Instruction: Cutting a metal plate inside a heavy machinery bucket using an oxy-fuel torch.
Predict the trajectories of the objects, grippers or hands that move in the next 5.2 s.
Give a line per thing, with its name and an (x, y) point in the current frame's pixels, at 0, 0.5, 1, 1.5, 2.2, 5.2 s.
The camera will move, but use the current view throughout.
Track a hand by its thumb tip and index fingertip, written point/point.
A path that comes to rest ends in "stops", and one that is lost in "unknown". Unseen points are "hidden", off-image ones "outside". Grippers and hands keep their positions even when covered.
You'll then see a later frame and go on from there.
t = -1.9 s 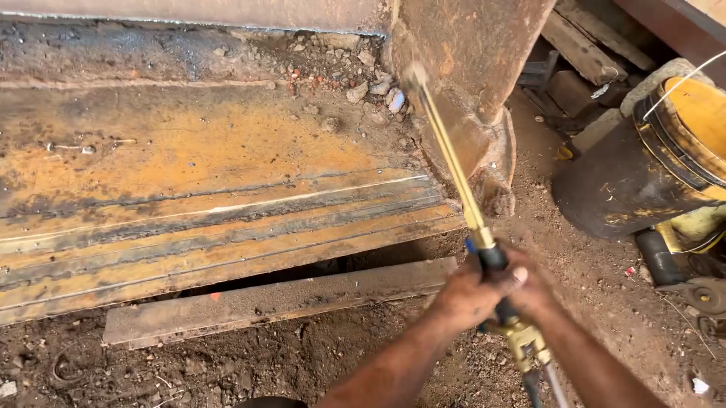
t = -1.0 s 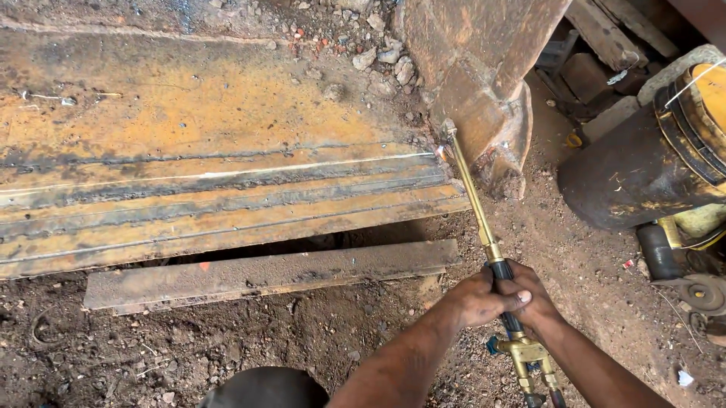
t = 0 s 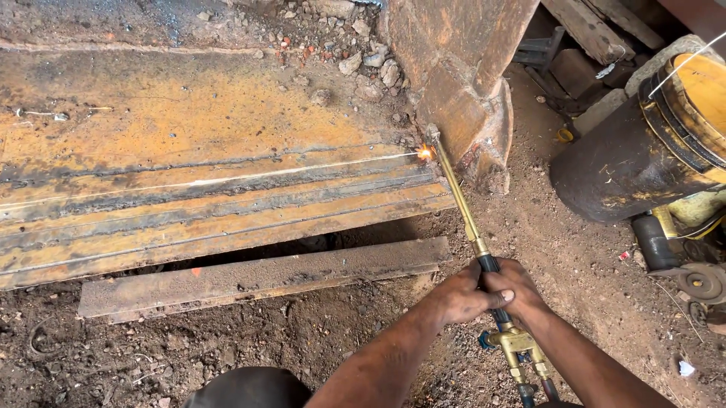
brass oxy-fuel cutting torch: (483, 252) (482, 250) (479, 247) (476, 250) (411, 229) hidden
left hand: (514, 298)/(489, 268) (441, 282)/(434, 265) (365, 264)/(366, 239) (370, 264)/(378, 241) (433, 234)/(413, 220) unknown
right hand: (483, 278)/(476, 278) (472, 279)/(477, 278) (468, 278)/(476, 276) (465, 280)/(474, 278) (427, 276)/(430, 258) unknown

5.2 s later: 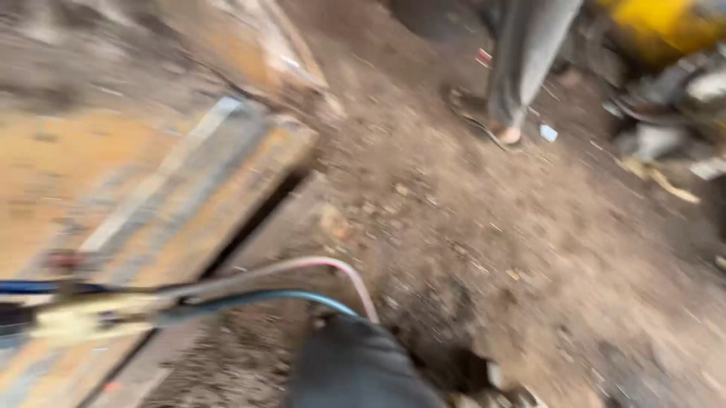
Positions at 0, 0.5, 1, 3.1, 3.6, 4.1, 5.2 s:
brass oxy-fuel cutting torch: hidden outside outside (289, 122) (269, 97) (224, 204) (278, 177)

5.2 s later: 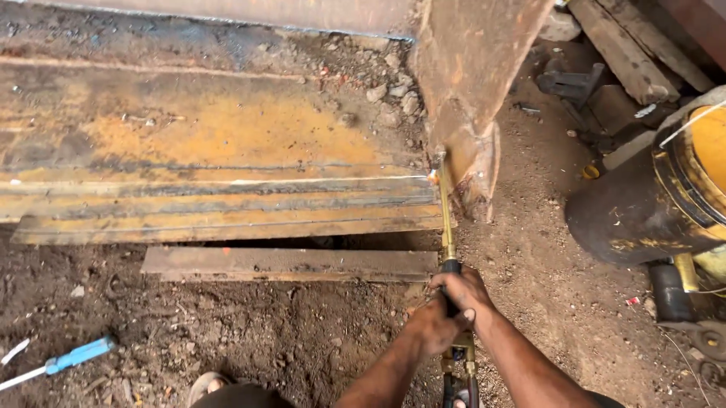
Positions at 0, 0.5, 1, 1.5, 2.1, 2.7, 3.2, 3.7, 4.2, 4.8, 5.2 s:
left hand: (468, 318)/(458, 316) (467, 319)/(458, 309) (461, 314)/(455, 300) (455, 313)/(450, 300) (463, 316)/(448, 300) (455, 318)/(446, 312) (449, 322)/(452, 313) (450, 319)/(445, 304) (452, 322)/(450, 308) (449, 319)/(445, 317) (441, 324)/(444, 312)

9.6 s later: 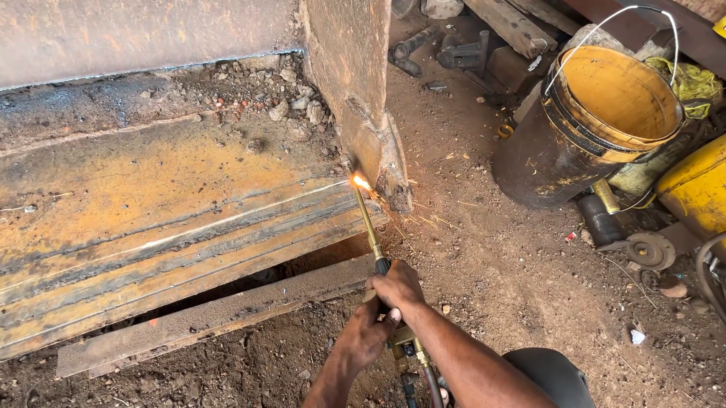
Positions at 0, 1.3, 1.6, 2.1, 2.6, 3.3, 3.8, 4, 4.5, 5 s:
left hand: (394, 316)/(394, 309) (412, 311)/(398, 308) stops
right hand: (371, 283)/(381, 284) (379, 279)/(395, 277) (380, 280)/(394, 276) (380, 282)/(395, 276) (380, 282)/(389, 280) (380, 282)/(394, 278) stops

